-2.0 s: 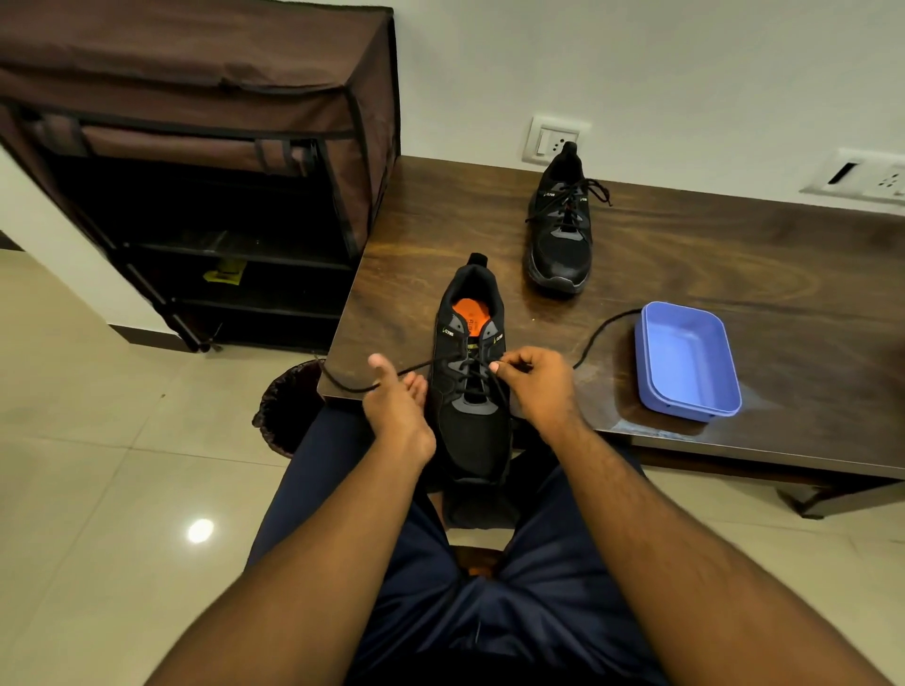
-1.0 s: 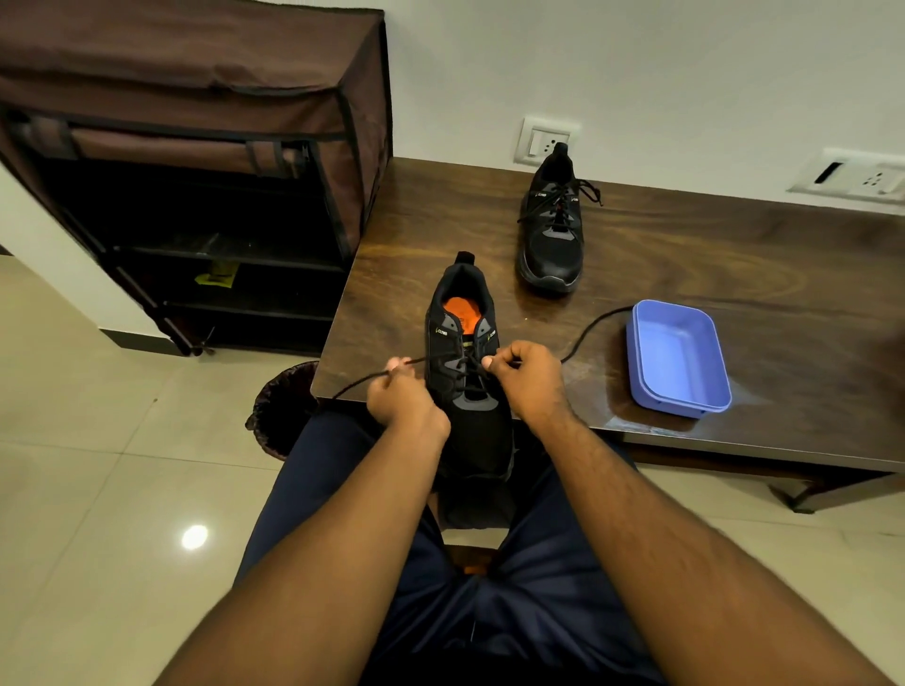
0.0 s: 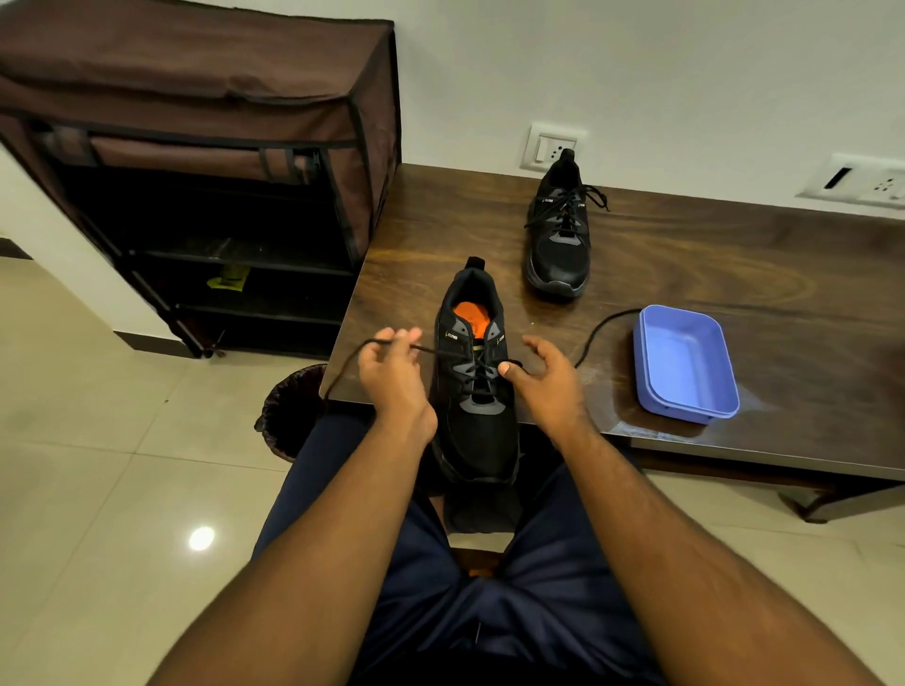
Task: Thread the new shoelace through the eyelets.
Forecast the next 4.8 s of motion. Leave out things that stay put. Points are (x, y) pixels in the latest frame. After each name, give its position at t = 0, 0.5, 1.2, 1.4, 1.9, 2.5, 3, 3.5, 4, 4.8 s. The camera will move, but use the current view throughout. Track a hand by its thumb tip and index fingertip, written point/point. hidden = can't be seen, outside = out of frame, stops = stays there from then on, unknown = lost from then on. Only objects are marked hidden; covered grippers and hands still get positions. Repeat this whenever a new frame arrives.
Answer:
black shoelace: (472, 362) (475, 366) (476, 364) (477, 367) (483, 363) (478, 353) (485, 357) (489, 359) (502, 345) (501, 343)
left hand: (405, 338)/(400, 331) (452, 376)/(456, 387) (392, 369)/(398, 366) (476, 365)/(470, 329) (483, 360)/(479, 339) (468, 343)/(468, 359) (475, 345)/(477, 360) (481, 345)/(483, 343) (497, 370)/(474, 333) (493, 372)/(469, 332)
right hand: (500, 365)/(514, 342) (503, 374)/(498, 373) (523, 355)/(514, 363) (486, 368)/(480, 375) (492, 356)/(494, 349) (482, 345)/(483, 353) (495, 345)/(486, 362) (496, 349)/(489, 345) (649, 228)/(652, 221) (509, 314)/(505, 315)

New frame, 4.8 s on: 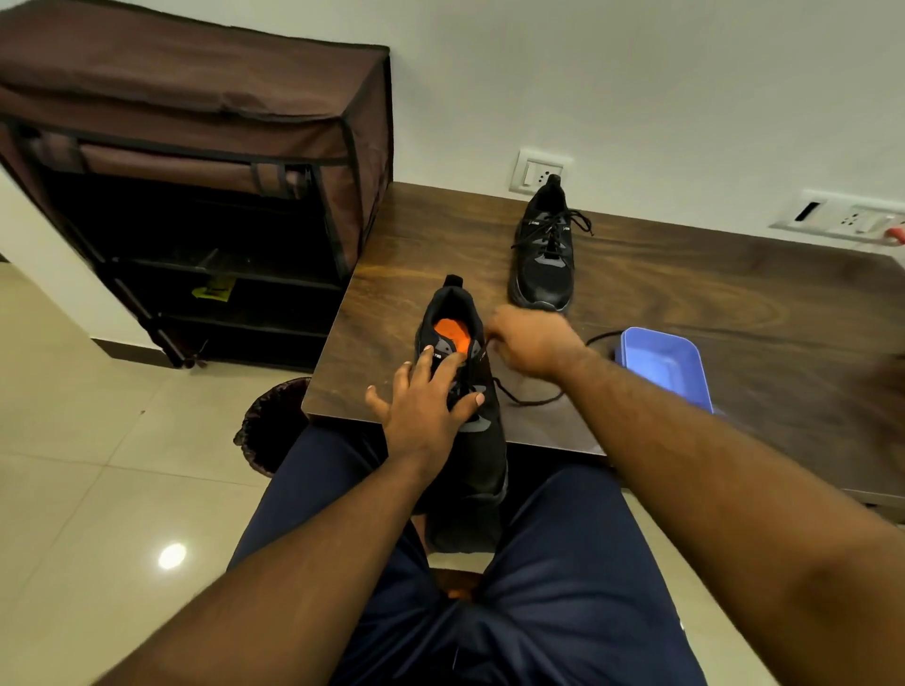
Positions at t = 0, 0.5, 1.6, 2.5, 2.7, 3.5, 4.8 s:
black shoelace: (485, 361) (488, 362) (473, 386) (460, 386) (460, 384) (456, 371) (457, 376)
left hand: (477, 390)/(454, 349) (477, 391)/(456, 351) (460, 388)/(451, 376) (448, 381)/(442, 354) (450, 357)/(442, 339) (435, 370)/(437, 346) (438, 377)/(430, 355)
right hand: (494, 333)/(490, 334) (511, 370)/(521, 323) (484, 390)/(474, 384) (458, 405)/(450, 352) (450, 391)/(441, 391) (456, 338)/(455, 335) (458, 355)/(451, 368)

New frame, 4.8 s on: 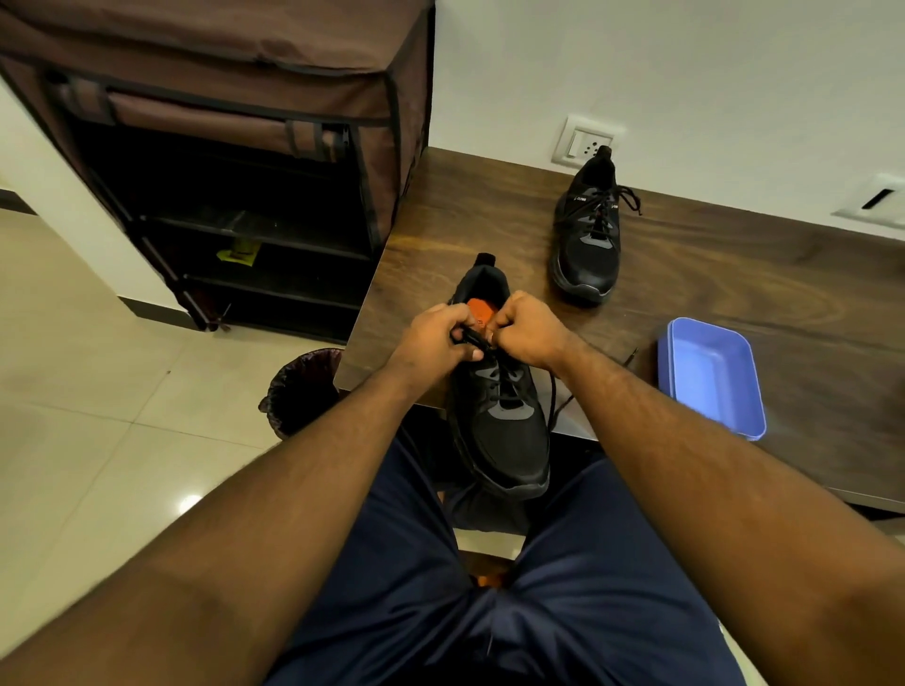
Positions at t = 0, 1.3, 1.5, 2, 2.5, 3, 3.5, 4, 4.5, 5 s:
black shoelace: (498, 361) (505, 369) (504, 371) (499, 369) (496, 373) (488, 361) (512, 372) (504, 368) stops
left hand: (476, 360)/(470, 337) (483, 358)/(469, 338) (486, 358)/(474, 353) (433, 343)/(439, 341) (455, 348)/(436, 322) (319, 347)/(314, 344) (526, 349)/(530, 337) (441, 367)/(449, 343) (432, 353)/(438, 359) (451, 365)/(462, 368)
right hand: (499, 339)/(494, 353) (497, 344)/(493, 358) (498, 347)/(507, 364) (505, 379)/(485, 366) (507, 381)/(498, 370) (504, 380)/(507, 370) (511, 367)/(494, 309) (541, 378)/(539, 378) (539, 359)/(536, 376) (518, 370)/(517, 372)

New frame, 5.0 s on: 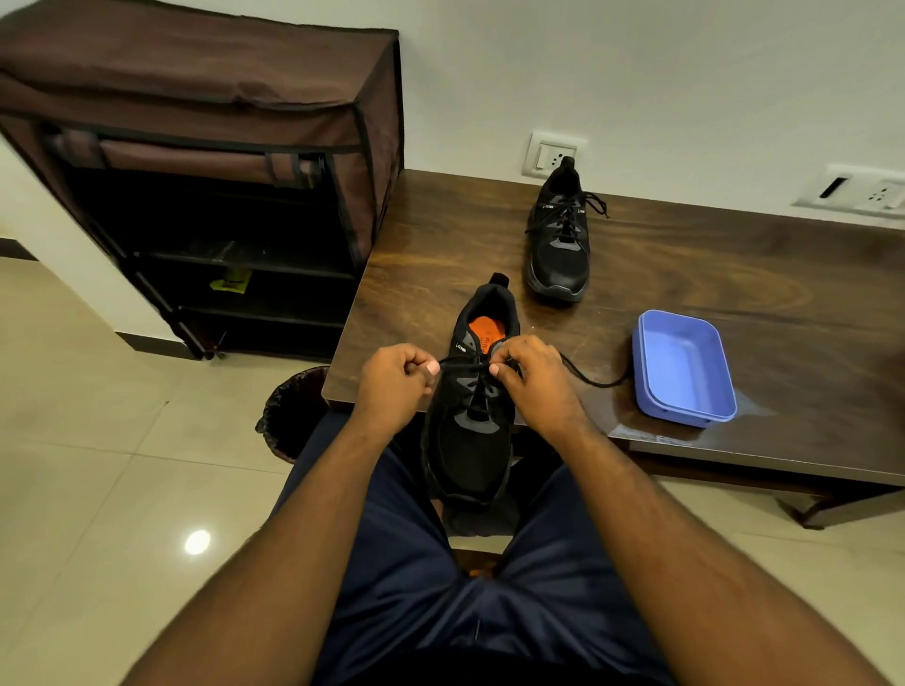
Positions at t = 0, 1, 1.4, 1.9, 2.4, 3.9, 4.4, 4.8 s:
black shoelace: (477, 366) (491, 356) (491, 362) (490, 368) (496, 367) (495, 376) (487, 379) (473, 377)
left hand: (428, 367)/(438, 368) (489, 336)/(497, 335) (480, 348)/(478, 363) (486, 354)/(491, 362) (483, 358)/(481, 345) (494, 378)/(460, 326) (475, 387)/(507, 399) (469, 366)/(473, 376)
right hand: (492, 367)/(490, 368) (490, 346)/(499, 348) (499, 351)/(490, 358) (499, 356)/(489, 365) (630, 279)/(622, 272) (511, 397)/(513, 347) (481, 357)/(475, 344) (468, 392)/(457, 349)

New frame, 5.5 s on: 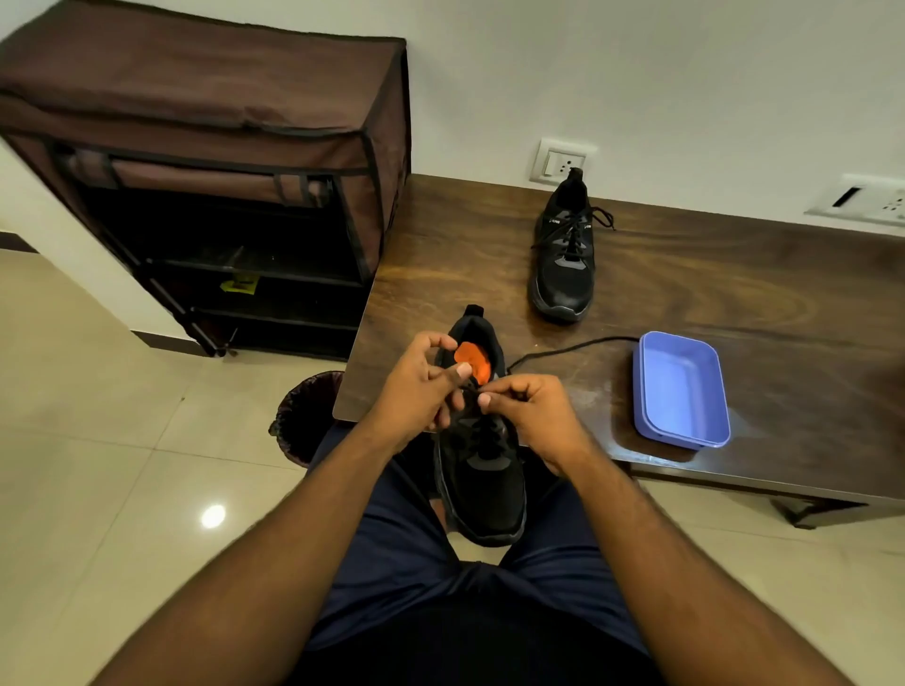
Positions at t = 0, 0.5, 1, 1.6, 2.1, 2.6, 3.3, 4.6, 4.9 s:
black shoelace: (482, 406) (487, 396) (484, 402) (480, 402) (484, 404) (483, 414) (474, 400) (473, 393) (463, 390)
left hand: (466, 363)/(459, 349) (451, 391)/(466, 355) (468, 409)/(460, 373) (458, 402)/(456, 375) (463, 402)/(462, 375) (457, 403)/(464, 389) (367, 366)/(350, 359) (454, 369)/(450, 379) (400, 364)/(400, 371)
right hand: (483, 400)/(475, 394) (495, 378)/(488, 375) (475, 382)/(466, 377) (478, 381)/(470, 358) (481, 382)/(477, 363) (479, 370)/(468, 371) (517, 373)/(502, 357) (497, 396)/(472, 359) (499, 387)/(491, 355)

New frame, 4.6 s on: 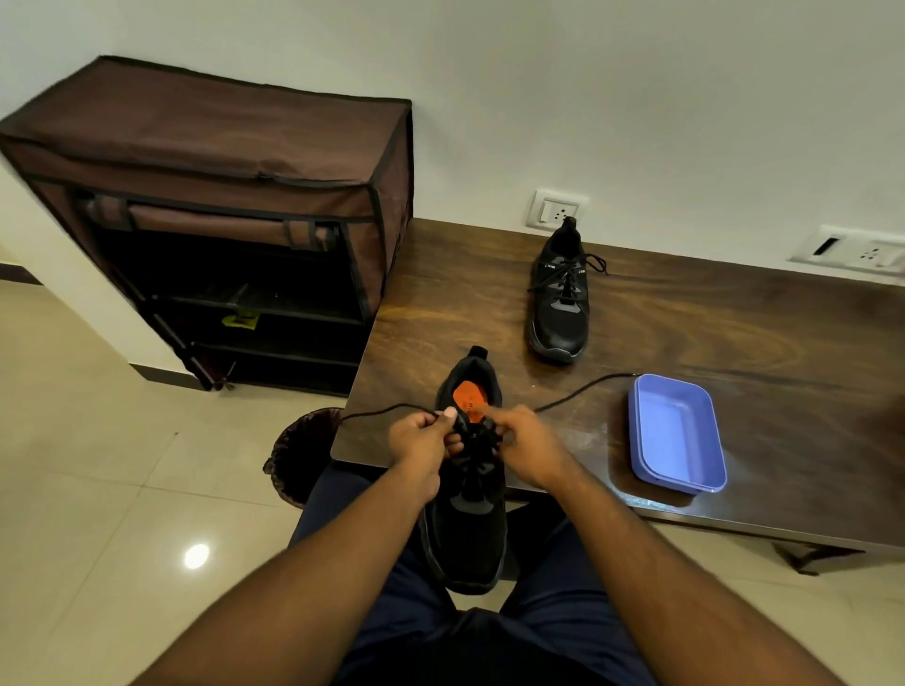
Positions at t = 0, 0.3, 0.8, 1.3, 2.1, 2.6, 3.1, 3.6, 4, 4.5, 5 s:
black sneaker with orange insole: (467, 471) (461, 471) (471, 442) (470, 439) (472, 442) (474, 444) (480, 448) stops
black shoelace: (471, 436) (461, 433) (473, 404) (469, 390) (469, 394) (470, 405) (478, 405) (480, 410) (486, 421) (478, 405) (482, 417)
left hand: (453, 412)/(449, 421) (399, 407)/(399, 413) (448, 377)/(460, 369) (465, 400)/(471, 396) (462, 393)/(468, 386) (458, 398)/(460, 329) (474, 395)/(480, 379) (489, 427)/(481, 413) (481, 431)/(479, 438) (399, 387)/(361, 406) (473, 418)/(466, 405)
right hand: (495, 440)/(471, 402) (497, 430)/(489, 397) (498, 358)/(493, 354) (477, 374)/(480, 368) (480, 393)/(463, 372) (478, 399)/(470, 401) (475, 410)/(477, 433) (482, 394)/(496, 423) (487, 416)/(495, 419) (560, 356)/(561, 346) (496, 419)/(486, 393)

